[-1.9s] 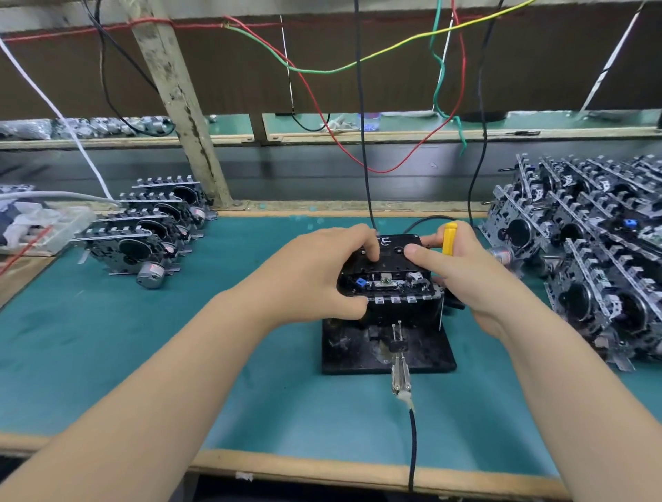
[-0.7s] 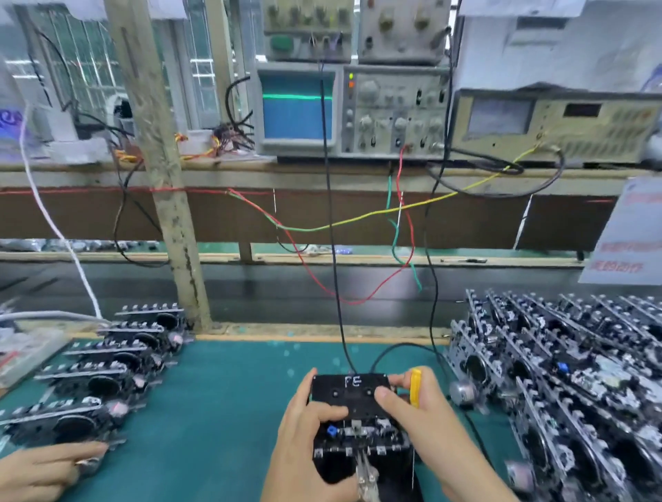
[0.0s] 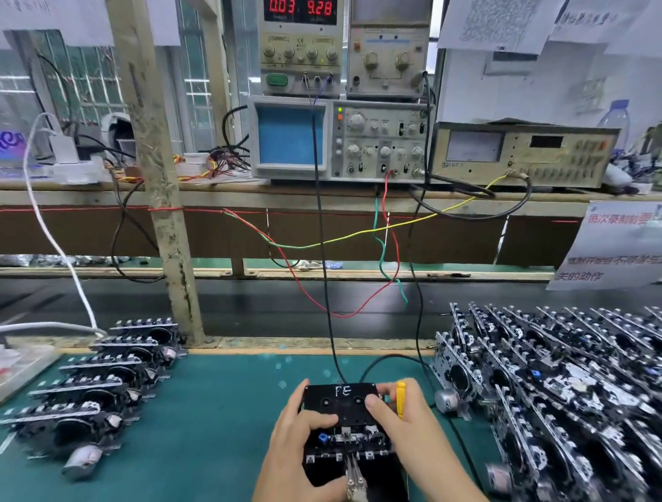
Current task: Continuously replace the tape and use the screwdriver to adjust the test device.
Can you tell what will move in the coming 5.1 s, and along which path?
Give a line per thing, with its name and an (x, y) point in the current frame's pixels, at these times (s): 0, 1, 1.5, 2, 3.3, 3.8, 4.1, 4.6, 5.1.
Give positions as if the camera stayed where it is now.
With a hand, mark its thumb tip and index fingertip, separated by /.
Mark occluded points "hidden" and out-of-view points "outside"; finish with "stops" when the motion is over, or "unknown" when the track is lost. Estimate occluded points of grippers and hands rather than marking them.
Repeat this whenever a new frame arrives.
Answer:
yellow-handled screwdriver: (400, 408) (410, 425) (428, 430) (428, 428) (431, 436) (433, 364) (403, 374) (382, 374) (385, 372)
black cassette tape marked FE: (339, 405) (343, 403) (357, 400) stops
metal cassette deck mechanism: (349, 443) (345, 440) (362, 437) (360, 436) (368, 442) stops
metal test probe with black cable: (355, 478) outside outside outside (377, 480) (374, 468) (375, 472) stops
left hand: (361, 479)/(341, 414) (341, 490)/(339, 423) (354, 479)/(355, 419) outside/(355, 412) (380, 482)/(359, 417) (363, 434)/(337, 374) unknown
right hand: (370, 393)/(381, 392) (385, 455)/(403, 429) (395, 458)/(418, 428) (396, 457)/(422, 430) (410, 454)/(406, 425) (411, 374)/(403, 356) (382, 379)/(384, 363) (366, 385)/(373, 378) (370, 381)/(378, 377)

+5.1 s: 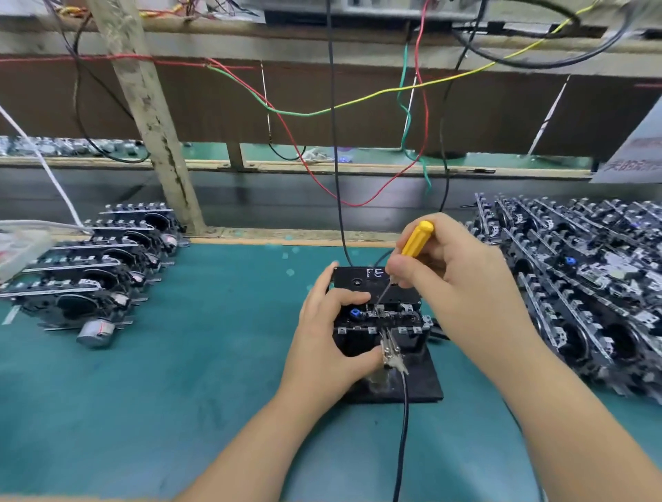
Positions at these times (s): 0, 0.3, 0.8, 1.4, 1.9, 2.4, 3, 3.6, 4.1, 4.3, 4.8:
yellow-handled screwdriver: (410, 250) (402, 245) (405, 248) (405, 248) (406, 247) (402, 240) (390, 241) (394, 246) (441, 280) (449, 296) (445, 308)
black cassette tape marked FE: (372, 286) (371, 287) (371, 285) (372, 286) (371, 286) (372, 286) (368, 284) (368, 283) (373, 286) (374, 284) (386, 285)
metal test probe with black cable: (391, 350) (390, 351) (390, 351) (391, 351) (391, 351) (391, 351) (386, 346) (386, 349) (377, 346) (375, 344) (386, 352)
left hand: (386, 352)/(376, 300) (385, 354)/(376, 299) (387, 353)/(375, 299) (385, 353)/(375, 299) (388, 354)/(376, 300) (387, 353)/(375, 300) (382, 344)/(369, 300) (384, 342)/(369, 298) (365, 305)/(340, 262) (355, 304)/(339, 262) (390, 358)/(376, 299)
right hand: (390, 260)/(401, 255) (377, 254)/(397, 239) (385, 254)/(395, 227) (382, 256)/(397, 232) (382, 258)/(398, 234) (392, 246)/(384, 225) (388, 246)/(370, 224) (364, 253)/(379, 221) (427, 272)/(404, 278) (417, 296)/(414, 296) (414, 331)/(415, 295)

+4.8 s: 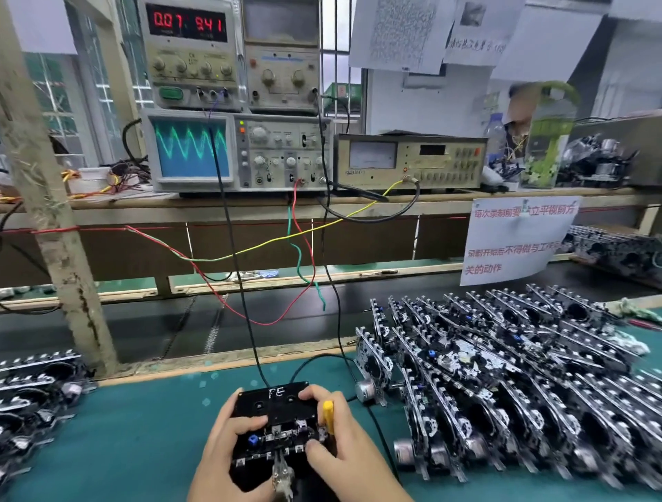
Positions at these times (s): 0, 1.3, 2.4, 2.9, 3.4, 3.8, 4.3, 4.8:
yellow-handled screwdriver: (329, 418) (330, 423) (332, 422) (315, 412) (398, 338) (525, 288) (530, 330) (519, 326)
black cassette tape marked FE: (275, 406) (275, 406) (249, 386) (187, 465) (178, 479) stops
metal cassette deck mechanism: (281, 441) (282, 441) (277, 432) (273, 429) (340, 364) (475, 298) (503, 318) (493, 316)
metal test probe with black cable: (281, 476) (283, 476) outside stops
left hand: (289, 481)/(273, 420) (290, 481)/(274, 422) (249, 389)/(227, 362) (203, 483)/(208, 455) (341, 384)/(314, 322) (476, 326)/(441, 284) (462, 329)/(430, 307) (362, 357)/(342, 314)
right hand: (305, 447)/(302, 411) (297, 454)/(302, 399) (300, 463)/(306, 394) (304, 445)/(304, 422) (351, 374)/(385, 352) (499, 313)/(517, 301) (524, 363)/(534, 348) (496, 346)/(512, 336)

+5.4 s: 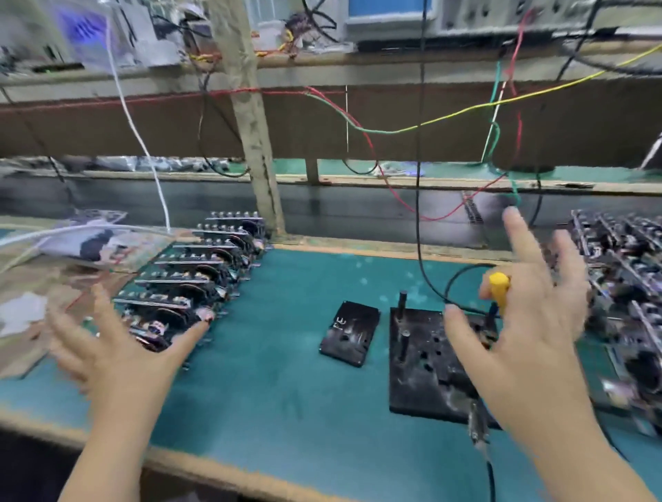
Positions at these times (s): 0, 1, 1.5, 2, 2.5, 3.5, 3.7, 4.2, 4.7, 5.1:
yellow-handled screwdriver: (500, 292) (364, 335) (490, 286) (511, 284) (521, 292) (528, 301) (527, 302) (527, 299) (546, 334) (583, 292)
black cassette tape marked FE: (350, 332) (350, 332) (350, 332) (350, 332) (352, 292) (464, 302) (455, 301) stops
metal cassette deck mechanism: (153, 331) (328, 325) (451, 316) (459, 320) (452, 320) (461, 332) (455, 331) (460, 330) (459, 335) (462, 337)
metal test probe with black cable: (478, 424) (478, 424) (478, 424) (478, 424) (478, 424) (478, 424) (478, 424) (476, 366) stops
left hand: (213, 318)/(102, 285) (386, 364)/(318, 278) (416, 341)/(416, 253) (414, 345)/(412, 277) (358, 309)/(347, 286) (442, 337)/(464, 300) (443, 362)/(452, 305) (473, 373)/(465, 314) stops
right hand: (454, 305)/(486, 296) (300, 394)/(343, 341) (468, 357)/(486, 303) (499, 366)/(490, 296) (498, 365)/(507, 307) (483, 290)/(503, 289) (485, 289)/(503, 291) (486, 287)/(497, 288) (505, 336)/(516, 327) (553, 301)/(550, 291)

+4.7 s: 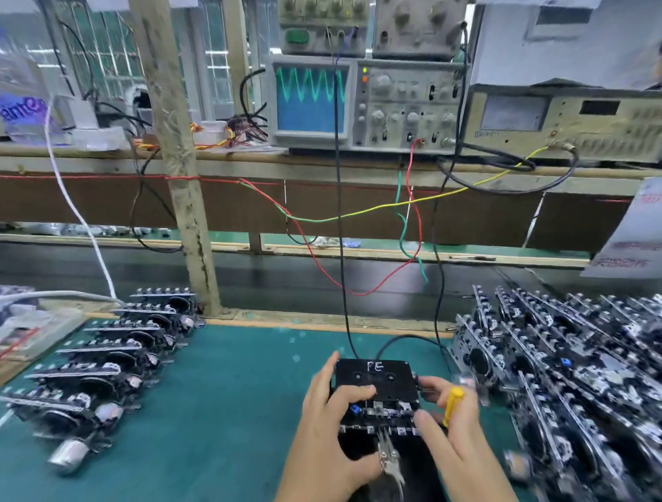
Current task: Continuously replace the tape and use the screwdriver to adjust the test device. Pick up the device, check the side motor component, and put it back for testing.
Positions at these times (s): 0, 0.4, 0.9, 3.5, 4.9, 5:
yellow-handled screwdriver: (451, 410) (468, 372) (454, 395) (455, 414) (464, 395) (466, 395)
metal cassette deck mechanism: (379, 416) (382, 418) (383, 419) (387, 421) (321, 392) (323, 395)
metal test probe with black cable: (388, 454) (387, 456) (388, 456) (393, 457) outside outside
left hand: (393, 457)/(380, 391) (392, 460)/(378, 395) (395, 466)/(380, 394) (390, 462)/(383, 391) (293, 340)/(349, 339) (300, 346)/(347, 335)
right hand: (419, 414)/(426, 405) (449, 380)/(442, 373) (419, 391)/(419, 377) (429, 424)/(435, 409) (468, 382)/(466, 397) (471, 387)/(469, 398)

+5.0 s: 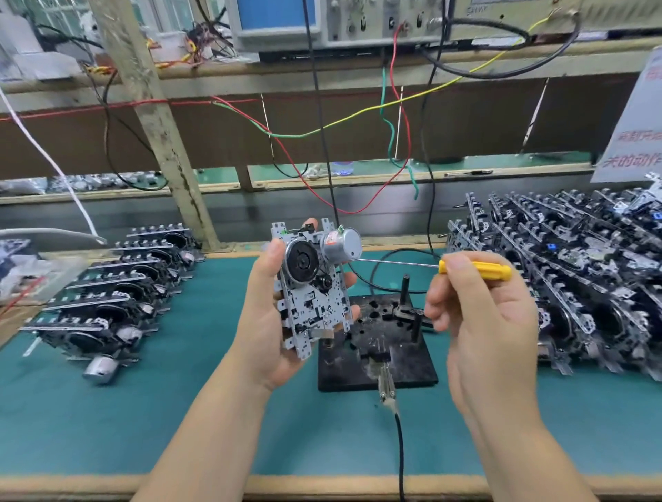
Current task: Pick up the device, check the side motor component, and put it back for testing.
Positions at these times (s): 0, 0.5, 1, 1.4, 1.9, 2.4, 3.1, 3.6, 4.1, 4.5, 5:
yellow-handled screwdriver: (447, 267) (435, 267) (429, 258) (428, 264) (428, 264) (428, 265) (506, 272) (435, 284) (434, 305) stops
black cassette tape marked FE: hidden hidden hidden hidden hidden hidden (388, 283) (367, 281) stops
metal cassette deck mechanism: (314, 286) (312, 291) (312, 295) (314, 299) (314, 300) (314, 299) (394, 311) (383, 310) (374, 311) stops
metal test probe with black cable: (387, 385) (387, 385) (387, 385) (387, 385) (387, 385) (387, 385) (387, 385) (387, 385) (384, 383) (380, 337) (381, 334)
left hand: (286, 240)/(335, 233) (298, 263)/(319, 226) (304, 269)/(311, 227) (313, 277)/(313, 234) (304, 272)/(329, 259) (305, 272)/(324, 258) (411, 329)/(397, 253) (377, 303)/(374, 262) (386, 364)/(366, 290) (382, 346)/(370, 299) (385, 342)/(366, 291)
right hand: (452, 260)/(450, 269) (437, 257)/(434, 270) (427, 249)/(429, 257) (440, 255)/(445, 251) (443, 252)/(444, 253) (446, 251)/(443, 253) (500, 270)/(486, 281) (425, 280)/(401, 286) (407, 318)/(414, 300) (404, 331)/(410, 297) (399, 332)/(408, 300)

